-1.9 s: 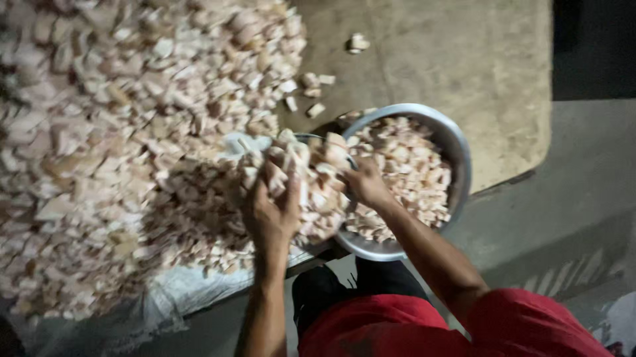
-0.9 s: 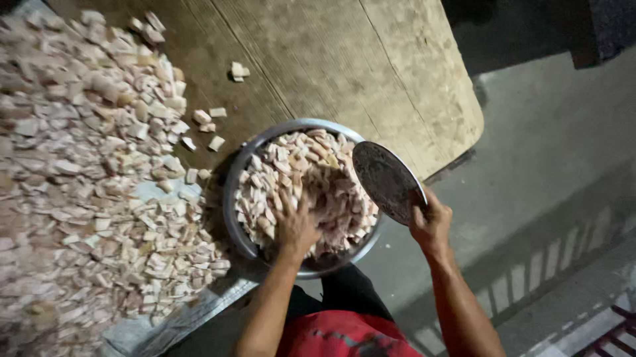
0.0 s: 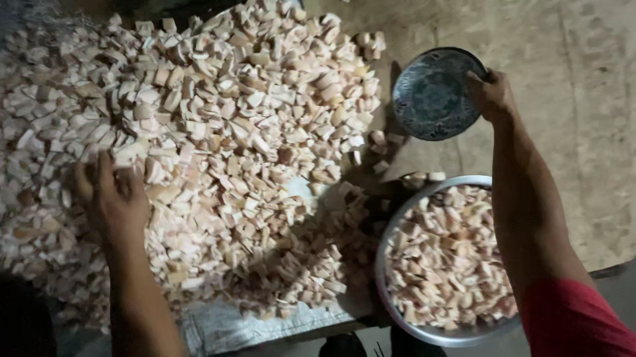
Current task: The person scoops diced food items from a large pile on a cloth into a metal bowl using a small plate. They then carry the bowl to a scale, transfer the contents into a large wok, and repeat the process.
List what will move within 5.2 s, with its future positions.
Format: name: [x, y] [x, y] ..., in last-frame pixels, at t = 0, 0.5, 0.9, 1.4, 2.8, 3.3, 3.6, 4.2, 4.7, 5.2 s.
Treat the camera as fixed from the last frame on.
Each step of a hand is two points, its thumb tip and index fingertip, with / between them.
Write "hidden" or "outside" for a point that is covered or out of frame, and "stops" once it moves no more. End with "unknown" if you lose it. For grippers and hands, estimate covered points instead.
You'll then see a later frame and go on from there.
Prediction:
small blue patterned plate: [439, 93] [357, 176] [355, 191] [534, 294] [365, 181] [329, 216] [349, 236] [486, 341] outside outside
left hand: [138, 169]/[109, 152] [289, 156]/[267, 133] [318, 184]/[289, 175] [438, 263]/[411, 242] [280, 237]/[266, 236] [320, 236]/[314, 226] [325, 256]/[324, 244] [431, 330]/[409, 306] [429, 345]/[410, 319] outside/[423, 334]
right hand: [461, 71]/[457, 76] [376, 144]/[375, 151] [365, 173]/[362, 179] [498, 282]/[490, 275] [379, 159]/[380, 155] [352, 200]/[359, 212] [373, 211]/[369, 216] [488, 301]/[481, 303] [514, 335]/[519, 324] [521, 328]/[515, 323]

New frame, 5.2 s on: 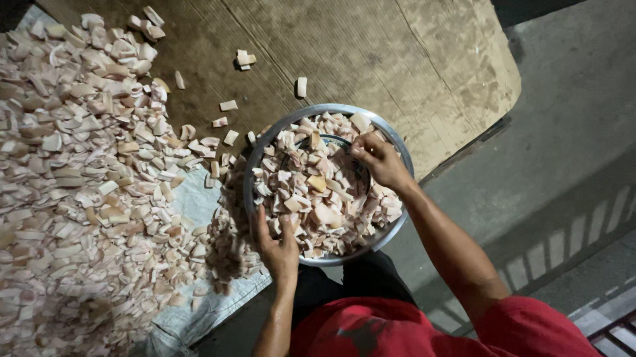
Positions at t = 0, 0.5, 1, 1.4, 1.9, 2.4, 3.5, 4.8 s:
small blue patterned plate: [326, 176] [326, 176] [326, 176] [326, 176] [344, 180] [338, 182] [403, 178] [182, 174]
left hand: [286, 218]/[261, 205] [330, 170]/[320, 163] [309, 211]/[307, 207] [274, 209]/[266, 192] [347, 211]/[331, 184] [333, 221]/[320, 189] [356, 225]/[350, 199] [143, 212]/[134, 215]
right hand: [354, 152]/[354, 151] [335, 166]/[335, 161] [358, 163]/[353, 161] [365, 180]/[361, 169] [356, 165]/[359, 168] [357, 174]/[363, 159] [438, 199]/[431, 191] [195, 157]/[199, 161]

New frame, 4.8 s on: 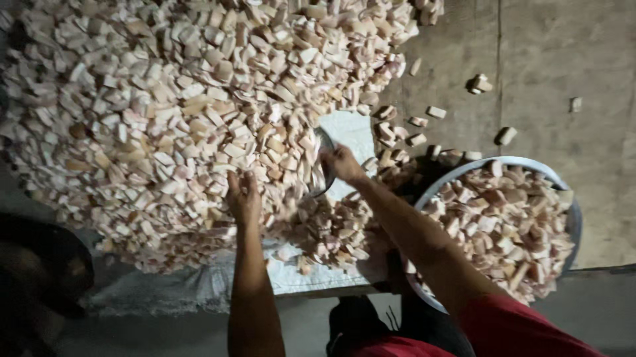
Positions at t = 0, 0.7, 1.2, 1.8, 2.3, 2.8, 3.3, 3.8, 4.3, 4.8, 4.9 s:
small blue patterned plate: [318, 163] [328, 189] [417, 233] [433, 224] [507, 208] [508, 196] [504, 177] [497, 195] stops
left hand: [251, 175]/[232, 170] [307, 225]/[294, 212] [474, 292]/[466, 277] [467, 274]/[475, 250] [468, 243]/[456, 223] [421, 217]/[398, 197] [439, 159]/[426, 139] [362, 186]/[353, 166] [372, 210]/[368, 193] [385, 277]/[377, 257] [367, 279]/[368, 262]
right hand: [324, 150]/[323, 155] [372, 195]/[367, 195] [484, 259]/[475, 251] [516, 255]/[504, 244] [604, 235]/[595, 223] [599, 222]/[585, 209] [578, 195]/[567, 186] [542, 223]/[557, 195] [486, 202]/[483, 173] [473, 287]/[487, 259] [481, 292]/[499, 267]

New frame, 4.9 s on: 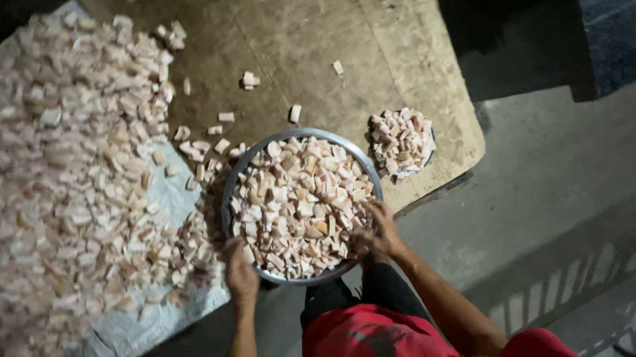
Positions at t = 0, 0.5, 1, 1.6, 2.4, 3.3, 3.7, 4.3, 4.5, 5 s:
large metal bowl: [302, 205] [309, 217] [334, 218] [454, 194] outside outside outside outside outside outside
left hand: [242, 255]/[241, 240] [225, 215]/[230, 220] [246, 191]/[243, 191] [348, 151]/[332, 155] outside/[610, 65] outside outside outside outside outside
right hand: [357, 232]/[362, 205] [356, 167]/[358, 164] [415, 205]/[397, 214] [525, 178]/[502, 183] outside outside outside outside outside outside

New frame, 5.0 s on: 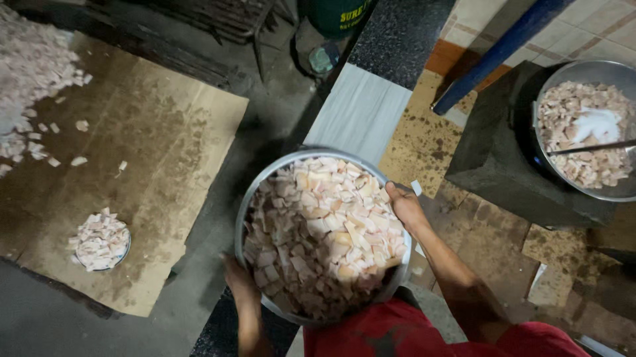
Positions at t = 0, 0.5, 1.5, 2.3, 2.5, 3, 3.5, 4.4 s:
large metal bowl: [323, 236] [310, 217] [296, 179] stops
small blue patterned plate: [102, 242] [102, 242] [102, 242] [102, 242] [102, 242] [102, 242] [102, 242] [140, 217]
left hand: [220, 251]/[244, 261] [203, 239]/[228, 254] outside outside outside outside [91, 309]/[92, 304] [126, 234]/[123, 228]
right hand: [389, 183]/[384, 199] [379, 169]/[381, 188] [432, 265]/[430, 276] outside outside [188, 293]/[187, 292] [174, 268]/[175, 269] [157, 229]/[162, 223]

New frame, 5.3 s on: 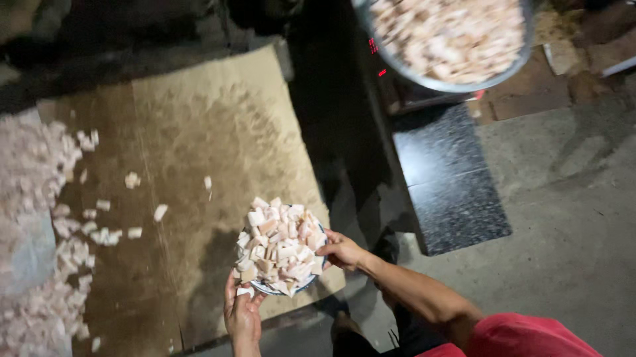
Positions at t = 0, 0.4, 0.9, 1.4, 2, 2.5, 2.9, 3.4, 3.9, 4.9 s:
small blue patterned plate: [281, 251] [410, 156] [493, 24] [508, 37] [601, 48] outside outside outside outside outside
left hand: [247, 288]/[235, 269] [333, 193]/[323, 173] [403, 49]/[405, 22] [547, 47]/[566, 22] [519, 36]/[529, 26] [526, 80]/[533, 77] [495, 87]/[505, 73] [534, 42]/[538, 27] [540, 98]/[539, 83] [567, 148]/[564, 137]
right hand: [318, 251]/[308, 234] [427, 172]/[415, 153] [498, 58]/[490, 36] [499, 72]/[495, 51] [577, 97]/[568, 82] [601, 102]/[595, 83] outside outside outside outside

